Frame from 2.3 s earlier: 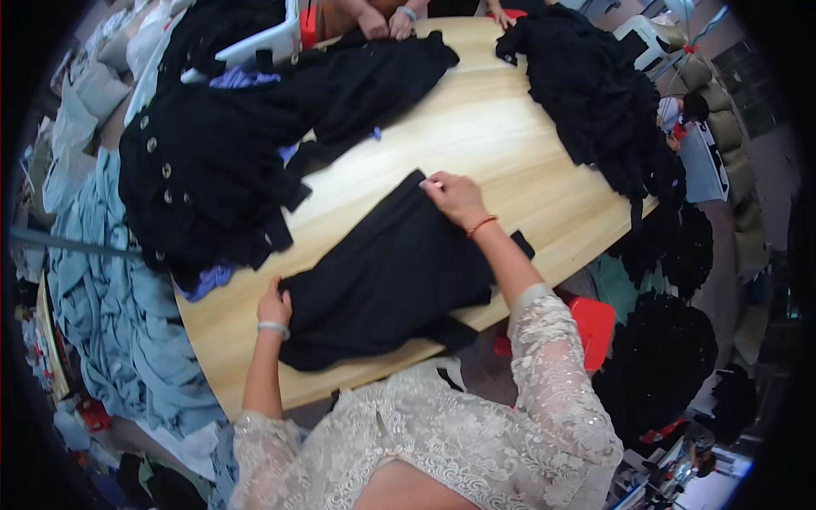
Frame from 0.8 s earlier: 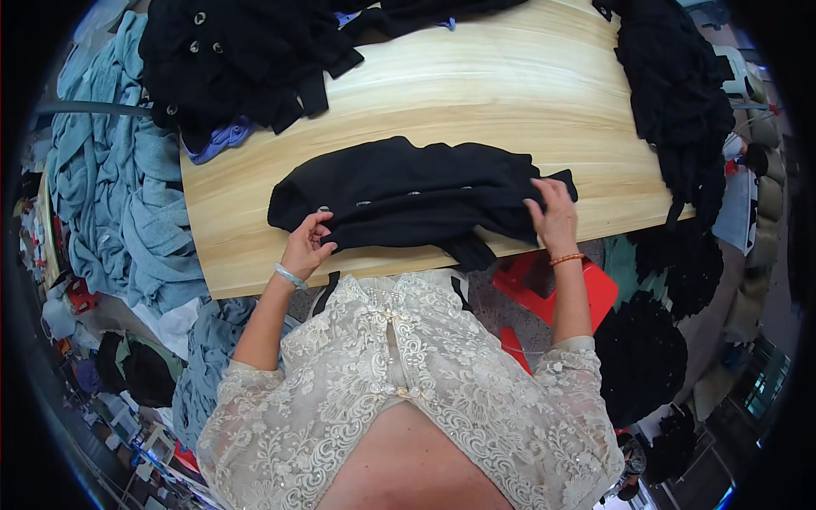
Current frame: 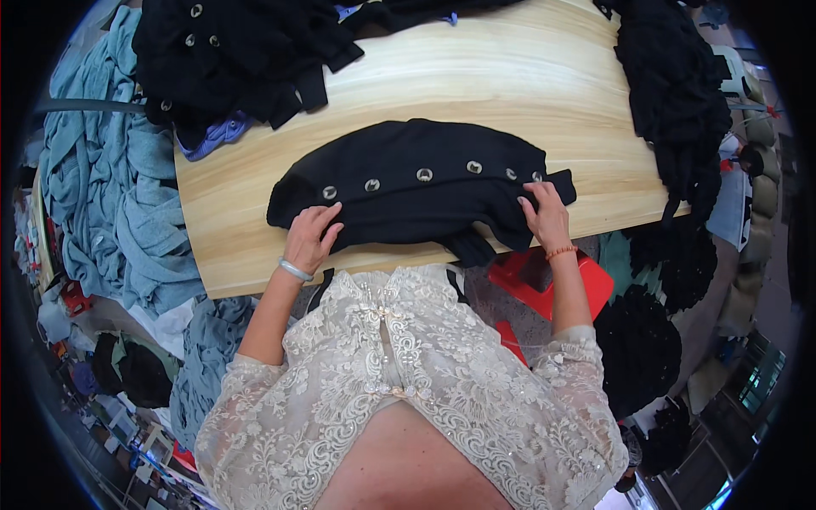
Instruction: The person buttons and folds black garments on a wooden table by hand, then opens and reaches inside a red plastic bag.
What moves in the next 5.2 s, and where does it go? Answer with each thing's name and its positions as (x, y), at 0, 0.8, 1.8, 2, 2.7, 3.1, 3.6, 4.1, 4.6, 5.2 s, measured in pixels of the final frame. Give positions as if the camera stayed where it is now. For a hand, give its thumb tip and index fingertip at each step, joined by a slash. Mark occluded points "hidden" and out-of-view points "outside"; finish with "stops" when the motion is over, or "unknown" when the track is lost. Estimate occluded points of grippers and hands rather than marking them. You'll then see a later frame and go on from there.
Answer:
black buttoned cardigan: (418, 186) (401, 188) (429, 181) (432, 182) (423, 180) (429, 184) (420, 175) (428, 192) (417, 185) (429, 181)
left hand: (339, 225)/(339, 205) (334, 213)/(328, 208) (320, 225)/(318, 218) (320, 220)/(317, 214) (344, 193)/(343, 186) (360, 195)/(359, 195) (353, 206)/(354, 192) (354, 207)/(356, 204) (367, 230)/(372, 215) (380, 191)/(377, 185)
right hand: (523, 202)/(529, 188) (512, 200)/(495, 171) (329, 229)/(329, 215) (332, 227)/(337, 210) (355, 227)/(355, 214) (359, 217)/(356, 196) (360, 205)/(359, 190) (373, 220)/(369, 213) (377, 231)/(376, 221) (382, 228)/(384, 216)

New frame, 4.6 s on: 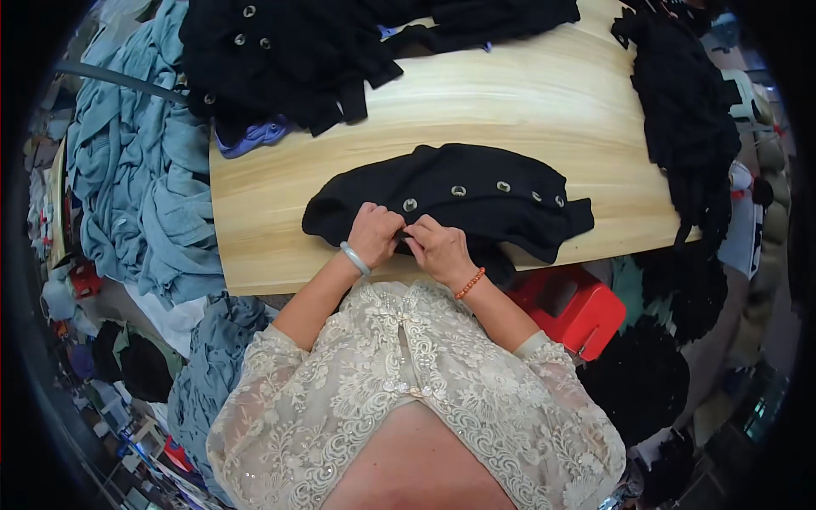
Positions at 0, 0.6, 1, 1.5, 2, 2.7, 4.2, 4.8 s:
black buttoned cardigan: (449, 201) (458, 199) (470, 203) (475, 200) (466, 208) (471, 203) (441, 213) (428, 216)
left hand: (397, 241)/(404, 227) (410, 207)/(407, 201) (404, 211)/(405, 206) (399, 225)/(407, 213) (385, 218)/(390, 216) (454, 211)/(456, 203) (383, 222)/(376, 214) (457, 221)/(451, 213)
right hand: (409, 241)/(408, 232) (412, 240)/(416, 229) (415, 224)/(421, 214) (413, 229)/(421, 218) (406, 240)/(404, 228) (455, 233)/(461, 224) (435, 244)/(440, 237) (467, 239)/(472, 231)

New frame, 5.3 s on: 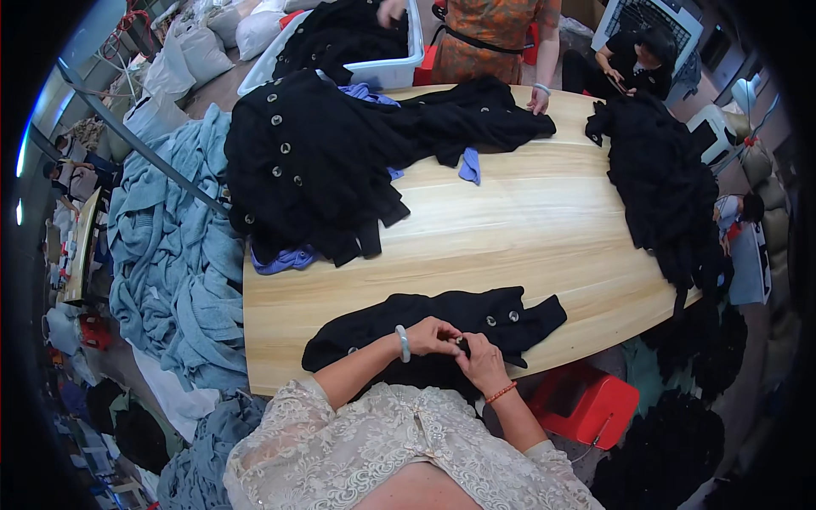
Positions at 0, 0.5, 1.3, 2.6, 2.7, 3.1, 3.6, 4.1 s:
black buttoned cardigan: (431, 329) (426, 341) (447, 343) (437, 341) (436, 340) (443, 338) (438, 344) (436, 335)
left hand: (457, 349)/(460, 343) (446, 346)/(453, 343) (466, 334)/(466, 326) (466, 345)/(471, 339) (466, 343)/(472, 338) (465, 345)/(468, 341) (463, 353)/(462, 351) (488, 343)/(496, 337)
right hand: (461, 352)/(465, 337) (469, 353)/(462, 346) (469, 357)/(473, 350) (474, 359)/(477, 350) (477, 358)/(479, 348) (479, 357)/(481, 353) (476, 354)/(479, 352) (490, 361)/(497, 358)

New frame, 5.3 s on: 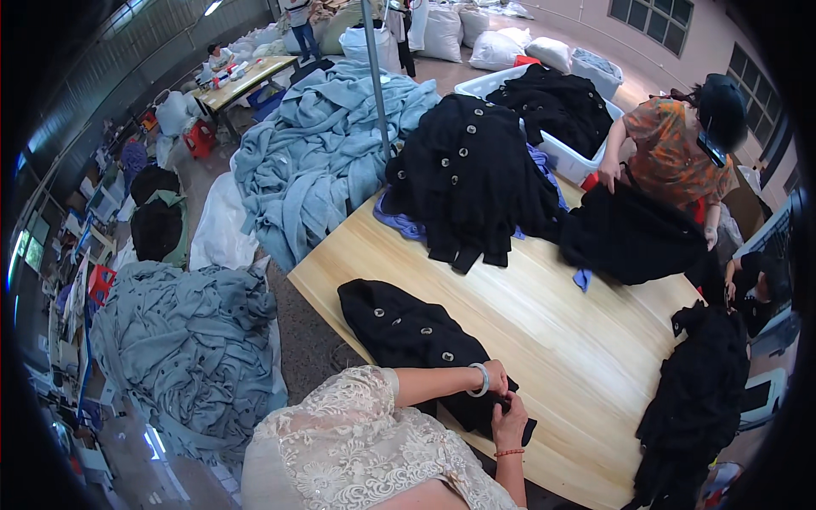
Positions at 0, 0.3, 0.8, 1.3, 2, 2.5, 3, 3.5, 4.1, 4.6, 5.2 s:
black buttoned cardigan: (431, 351) (429, 351) (430, 351) (427, 353) (430, 355) (430, 355) (446, 359) (469, 371) (547, 193) (481, 175) (475, 166)
left hand: (502, 396)/(502, 392) (493, 400)/(498, 393) (485, 396)/(490, 393) (485, 402)/(485, 395) (423, 380)/(409, 378) (435, 367)/(429, 370) (443, 371)/(455, 370) (441, 364)/(448, 366) (385, 316)/(391, 320) (401, 215)/(400, 209) (466, 179)/(459, 168)
right hand: (497, 405)/(507, 394) (495, 405)/(503, 393) (499, 409)/(500, 399) (492, 404)/(491, 409) (472, 377)/(498, 343) (444, 384)/(449, 363) (465, 398)/(466, 372) (485, 393)/(482, 377) (613, 165)/(599, 159) (507, 149)/(539, 155) (492, 149)/(521, 139)

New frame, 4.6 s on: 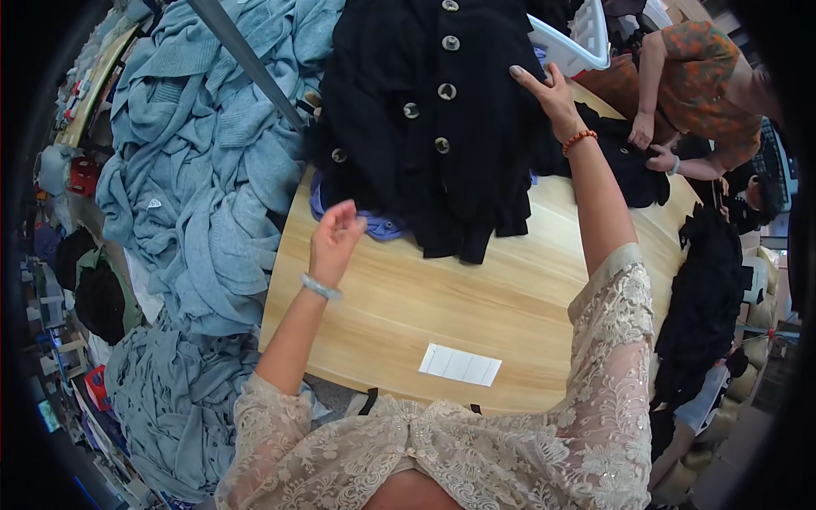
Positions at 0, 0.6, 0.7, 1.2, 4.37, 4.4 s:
black buttoned cardigan: (465, 108) (458, 101) (466, 107) (463, 295) (481, 352) (481, 353)
left hand: (363, 222)/(353, 205) (455, 133)/(434, 111) (481, 152)/(466, 126) (471, 376)/(468, 361) (394, 390)/(398, 383) (398, 397)/(404, 390)
right hand: (518, 71)/(549, 65) (480, 65)/(517, 39) (485, 80)/(503, 53) (520, 326)/(516, 285) (555, 310)/(550, 300) (562, 300)/(558, 288)

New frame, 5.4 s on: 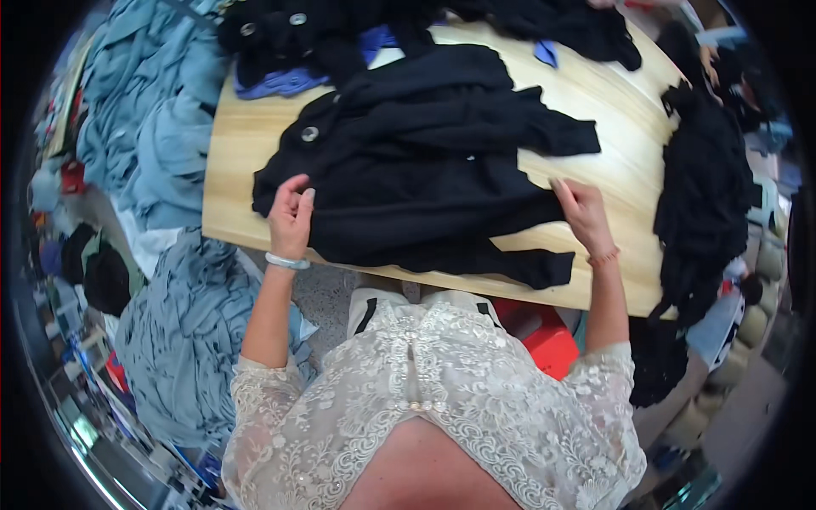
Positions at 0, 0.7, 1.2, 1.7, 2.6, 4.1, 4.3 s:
black buttoned cardigan: (414, 172) (405, 159) (415, 152) (436, 171) (419, 163) (415, 155) (412, 162)
left hand: (313, 196)/(306, 178) (336, 154)/(323, 142) (296, 192)/(293, 176) (321, 205)/(307, 196) (349, 194)/(333, 177) (335, 195)/(333, 181) (347, 182)/(341, 175)
right hand: (553, 184)/(557, 194) (482, 66)/(467, 41) (545, 132)/(532, 125) (521, 174)/(537, 154) (563, 137)/(569, 134) (372, 232)/(373, 219) (374, 230)/(373, 219)

